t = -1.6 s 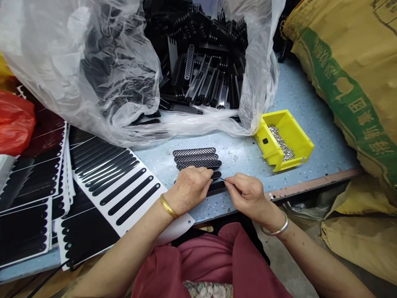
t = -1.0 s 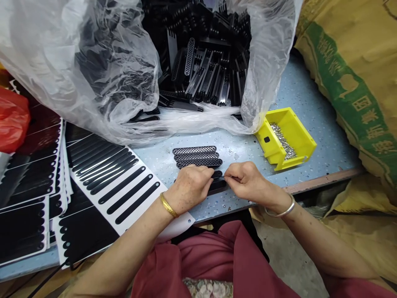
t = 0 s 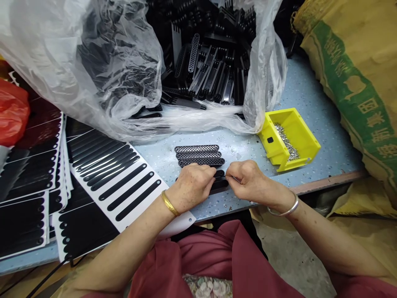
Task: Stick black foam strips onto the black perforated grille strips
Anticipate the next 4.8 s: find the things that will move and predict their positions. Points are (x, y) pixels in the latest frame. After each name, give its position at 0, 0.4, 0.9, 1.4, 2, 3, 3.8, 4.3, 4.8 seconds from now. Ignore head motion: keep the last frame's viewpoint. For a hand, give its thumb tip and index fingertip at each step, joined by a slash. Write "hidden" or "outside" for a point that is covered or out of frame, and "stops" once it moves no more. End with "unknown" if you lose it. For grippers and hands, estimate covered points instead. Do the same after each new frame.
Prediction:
thin metal pick tool: (230, 177) (234, 177) (235, 176) (231, 176) (227, 177) (226, 175) (211, 195) (191, 194) (188, 194)
black foam strip: (218, 174) (218, 173) (220, 173) (221, 174) (218, 174) (221, 172) (203, 186) (204, 182) (202, 181)
black perforated grille strip: (218, 175) (218, 174) (220, 174) (221, 174) (218, 175) (221, 173) (203, 188) (204, 183) (203, 182)
left hand: (214, 178)/(214, 178) (213, 177)/(216, 176) (213, 177)/(220, 173) (212, 177)/(219, 176) (214, 178)/(217, 174) (216, 178)/(218, 177) (179, 197)/(185, 189) (181, 191)/(189, 185) (183, 190)/(189, 186)
right hand: (231, 176)/(233, 185) (234, 175)/(237, 185) (234, 175)/(237, 184) (235, 178)/(233, 184) (232, 179)/(224, 178) (230, 176)/(223, 177) (218, 196)/(210, 197) (197, 194)/(194, 200) (196, 196)/(192, 204)

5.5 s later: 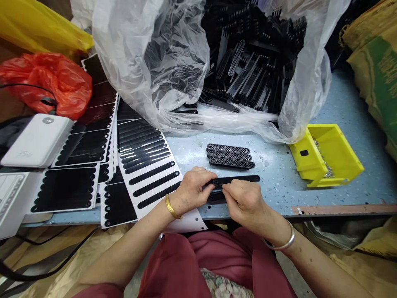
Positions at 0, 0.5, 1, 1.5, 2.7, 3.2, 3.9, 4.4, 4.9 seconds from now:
black foam strip: (234, 179) (221, 181) (235, 177) (235, 177) (235, 176) (233, 176) (233, 175) stops
black perforated grille strip: (234, 180) (221, 182) (235, 178) (235, 178) (235, 177) (233, 177) (233, 176) stops
right hand: (229, 191)/(223, 196) (230, 187)/(230, 196) (226, 194)/(221, 198) (230, 192)/(227, 202) (224, 198)/(220, 202) (228, 189)/(225, 199) (225, 183)/(221, 189) (226, 182)/(222, 191) (224, 180)/(220, 187)

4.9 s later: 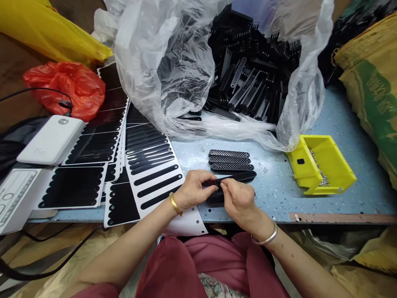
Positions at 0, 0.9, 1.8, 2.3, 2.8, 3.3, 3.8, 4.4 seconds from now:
black foam strip: (234, 177) (237, 178) (238, 178) (240, 178) (243, 176) (247, 176) (278, 169) (294, 172)
black perforated grille strip: (234, 178) (239, 178) (243, 178) (245, 178) (248, 176) (237, 179) stops
left hand: (216, 187)/(219, 185) (219, 185)/(230, 181) (220, 183)/(228, 185) (223, 183)/(229, 186) (224, 188)/(228, 180) (222, 182)/(224, 180) (217, 181)/(221, 180) (219, 195)/(210, 190)
right hand: (225, 183)/(221, 190) (229, 186)/(222, 191) (274, 182)/(274, 183) (234, 188)/(235, 192) (234, 185)/(229, 195) (257, 176)/(255, 182) (298, 170)/(302, 172) (323, 175)/(327, 177)

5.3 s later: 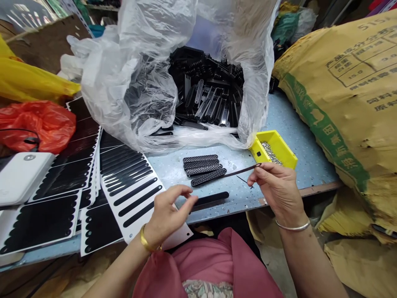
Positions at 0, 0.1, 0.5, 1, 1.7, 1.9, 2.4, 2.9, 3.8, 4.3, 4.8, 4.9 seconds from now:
black foam strip: (234, 173) (230, 174) (214, 184) (206, 177) (205, 179) (209, 175) (205, 180) stops
left hand: (195, 194)/(194, 195) (193, 183)/(194, 196) (197, 185)/(196, 197) (189, 178)/(186, 186) (186, 179)/(186, 186) (188, 186)/(188, 182) (188, 188)/(192, 180) (190, 188)/(192, 180) (190, 187)/(192, 180) (190, 182)/(191, 179) (191, 178)/(191, 179) (190, 178)/(191, 179)
right hand: (256, 169)/(258, 167) (250, 169)/(251, 167) (235, 174)/(235, 172) (238, 167)/(235, 166) (222, 176)/(226, 175) (232, 172)/(235, 172) (222, 176)/(225, 175) (217, 179)/(220, 178) stops

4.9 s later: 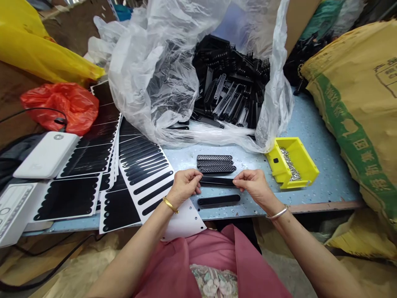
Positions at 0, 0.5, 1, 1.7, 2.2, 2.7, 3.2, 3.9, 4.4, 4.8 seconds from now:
right hand: (233, 182)/(235, 183) (234, 181)/(235, 184) (233, 181)/(236, 180) (233, 181)/(234, 175) (233, 180)/(234, 174) (232, 180)/(233, 176) stops

